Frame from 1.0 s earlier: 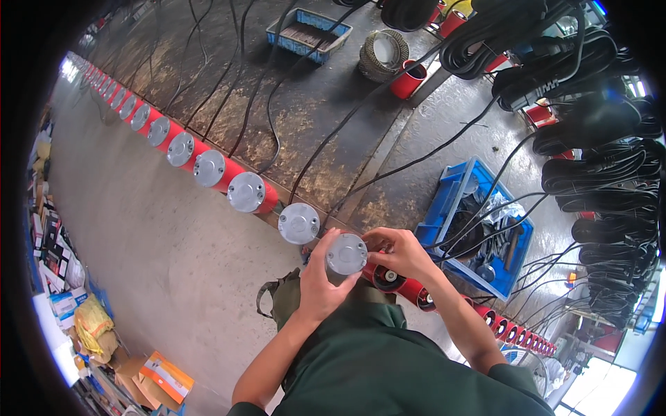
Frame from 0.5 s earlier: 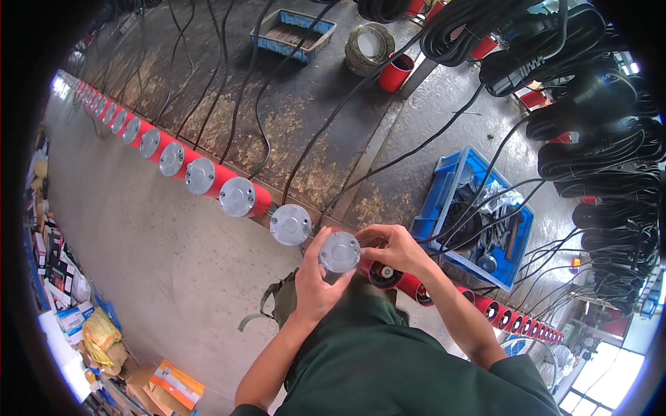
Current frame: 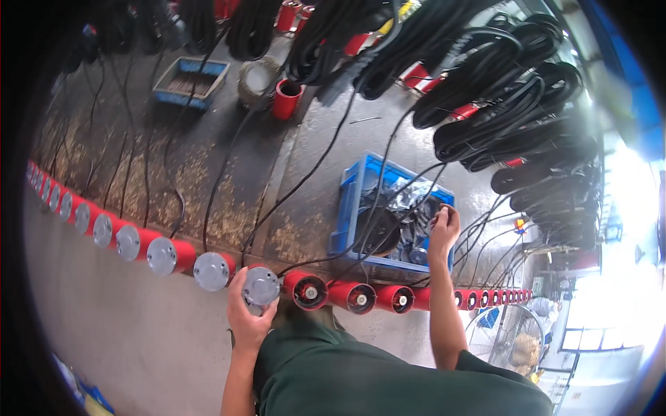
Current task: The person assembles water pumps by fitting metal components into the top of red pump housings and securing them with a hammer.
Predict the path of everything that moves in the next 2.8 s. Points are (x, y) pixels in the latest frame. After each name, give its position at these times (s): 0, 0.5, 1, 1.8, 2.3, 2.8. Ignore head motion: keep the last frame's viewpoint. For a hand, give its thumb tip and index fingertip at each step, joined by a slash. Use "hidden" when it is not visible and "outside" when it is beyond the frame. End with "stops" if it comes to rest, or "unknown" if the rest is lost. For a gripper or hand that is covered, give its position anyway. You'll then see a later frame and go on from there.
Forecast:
hammer with dark handle: hidden (451, 212) (309, 291) (301, 288) (301, 286) (293, 283)
round silver metal pump cap: (260, 286) (261, 284) (266, 280) (268, 278) stops
left hand: (273, 299)/(244, 271) (290, 293)/(245, 263) (291, 286)/(252, 260) stops
right hand: (444, 209)/(438, 206) (439, 220)/(440, 233) (309, 307)/(320, 299) (304, 305)/(315, 299) (307, 308)/(318, 301) (296, 301)/(304, 293)

